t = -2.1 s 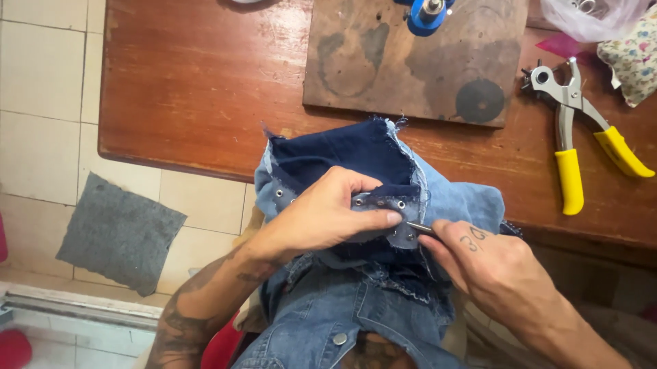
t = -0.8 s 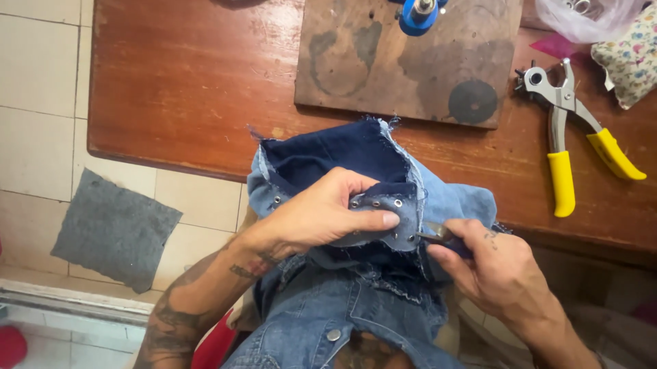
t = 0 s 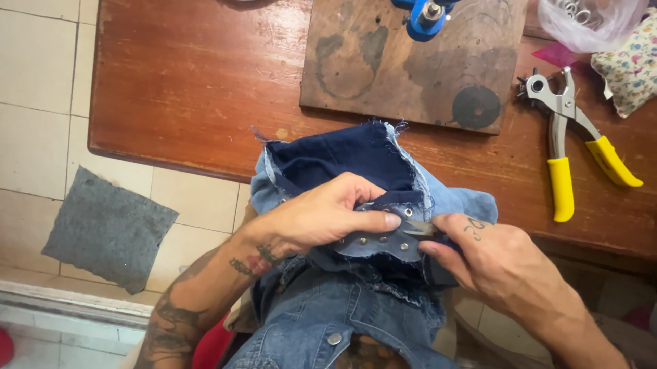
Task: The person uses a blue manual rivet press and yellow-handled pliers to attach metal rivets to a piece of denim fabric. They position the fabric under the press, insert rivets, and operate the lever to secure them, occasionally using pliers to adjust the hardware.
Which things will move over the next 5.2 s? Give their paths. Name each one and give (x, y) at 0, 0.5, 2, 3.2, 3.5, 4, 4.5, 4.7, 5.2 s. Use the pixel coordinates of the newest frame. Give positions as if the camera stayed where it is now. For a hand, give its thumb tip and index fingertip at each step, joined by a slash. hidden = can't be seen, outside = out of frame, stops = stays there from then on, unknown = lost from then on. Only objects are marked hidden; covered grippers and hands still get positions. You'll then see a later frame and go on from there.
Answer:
dark-handled thread snips: (431, 233) (432, 232) (445, 237) (439, 241) (435, 238) (440, 240) (439, 244) (439, 244) (436, 266)
right hand: (426, 254)/(439, 235) (431, 251)/(436, 232) (445, 258)/(454, 238) (432, 259)/(438, 241) (428, 257)/(434, 239) (433, 260)/(444, 249) (434, 262)/(439, 248) (433, 261)/(439, 250) (399, 260)/(429, 232)

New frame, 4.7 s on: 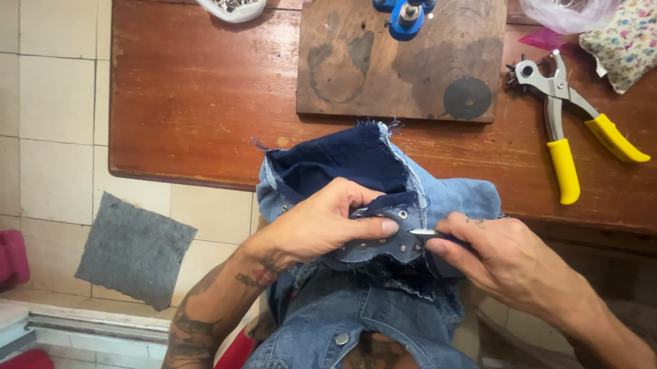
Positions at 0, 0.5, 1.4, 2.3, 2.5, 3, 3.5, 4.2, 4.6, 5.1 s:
blue denim garment with eyelets: (378, 202) (376, 202) (365, 210) (376, 258) (383, 299) (385, 212) (371, 203) (363, 205) (364, 215) (373, 218)
dark-handled thread snips: (439, 236) (435, 257) (466, 199) (488, 164) stops
small plastic bag of metal eyelets: (232, 5) (232, 5) (232, 5) (232, 5) (232, 5) (232, 5) (232, 5) (242, 25) (246, 21) (246, 21)
silver metal eyelet: hidden hidden hidden hidden hidden hidden hidden hidden (282, 56) (446, 27)
left hand: (399, 228)/(394, 237) (400, 207)/(385, 223) (384, 221)/(384, 219) (397, 267)/(377, 273) (401, 275)/(418, 251) (393, 118)/(388, 116) (363, 177)/(350, 180) (357, 181)/(352, 181) (358, 184)/(349, 184) (359, 186)/(355, 185)
right hand: (435, 253)/(440, 242) (401, 255)/(425, 225) (432, 213)/(456, 177) (436, 260)/(412, 232) (471, 247)/(438, 228) (421, 103)/(415, 101) (278, 39)/(278, 27) (256, 29)/(246, 17) (288, 62)/(285, 42) (443, 37)/(455, 21)

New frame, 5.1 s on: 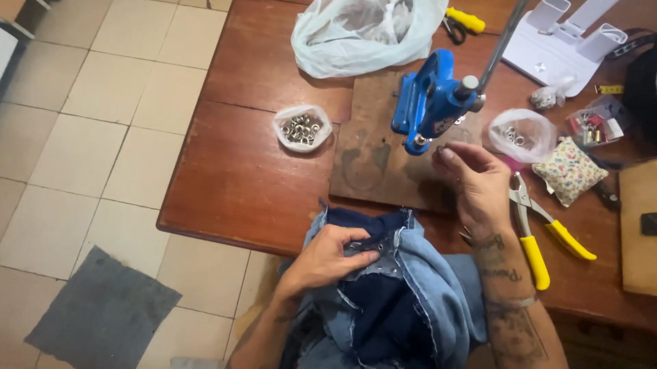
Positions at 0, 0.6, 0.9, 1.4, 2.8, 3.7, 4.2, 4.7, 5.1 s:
blue denim garment with eyelets: (388, 287) (394, 292) (395, 295) (392, 291) (390, 276) (388, 241) (384, 244) stops
silver metal eyelet: (441, 150) (466, 157) (463, 159) (440, 143) hidden hidden hidden hidden hidden
left hand: (377, 258)/(374, 257) (375, 254)/(373, 255) (377, 254)/(374, 254) (378, 254)/(374, 256) (406, 198)/(402, 202) (408, 131)/(395, 144) (407, 129)/(396, 140) (409, 133)/(392, 110) (423, 145)/(423, 125)
right hand: (440, 156)/(448, 147) (481, 161)/(481, 151) (465, 165)/(463, 151) (444, 139)/(449, 128) (425, 189)/(418, 188) (421, 117)/(420, 118) (425, 119)/(426, 126) (435, 130)/(437, 135) (435, 130)/(434, 132)

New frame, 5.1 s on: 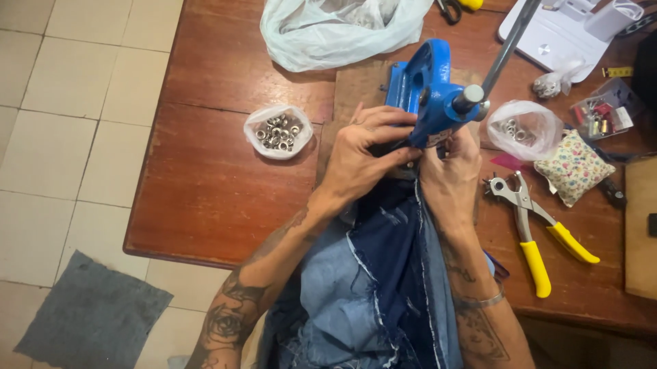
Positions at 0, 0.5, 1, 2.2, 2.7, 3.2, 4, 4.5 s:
blue denim garment with eyelets: (376, 261) (377, 259) (402, 260) (382, 273) (384, 279) (383, 276) (379, 279) (380, 281)
thin silver washer: hidden hidden (476, 104) hidden (414, 142) (413, 142) (415, 143) hidden
right hand: (433, 133)/(431, 135) (424, 126)/(429, 123) (472, 101)/(482, 95) (428, 138)/(430, 140) (420, 148)/(423, 129) (424, 148)/(422, 136) (422, 150)/(425, 139) (419, 151)/(420, 130)

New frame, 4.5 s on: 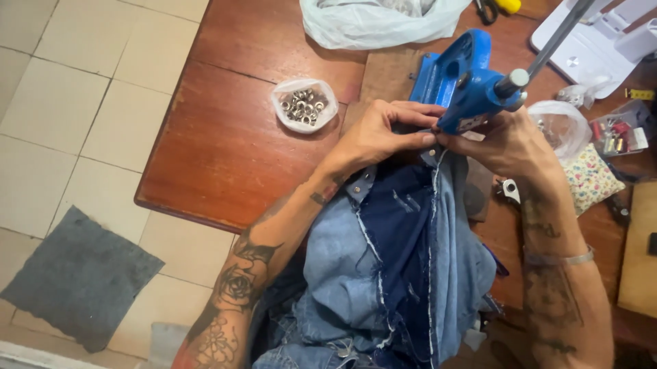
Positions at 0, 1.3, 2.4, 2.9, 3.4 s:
blue denim garment with eyelets: (395, 254) (408, 264) (411, 205) (406, 199) (458, 271)
steel lever of the blue rivet press: (557, 38) hidden (496, 185) (482, 184) (627, 31)
left hand: (434, 142)/(443, 125) outside (508, 308)/(461, 305) (483, 293)/(442, 297) (637, 173)/(648, 143)
right hand: (441, 142)/(444, 122) (435, 141)/(435, 118) (440, 152)/(440, 138) (440, 147)/(440, 129) (469, 132)/(466, 134)

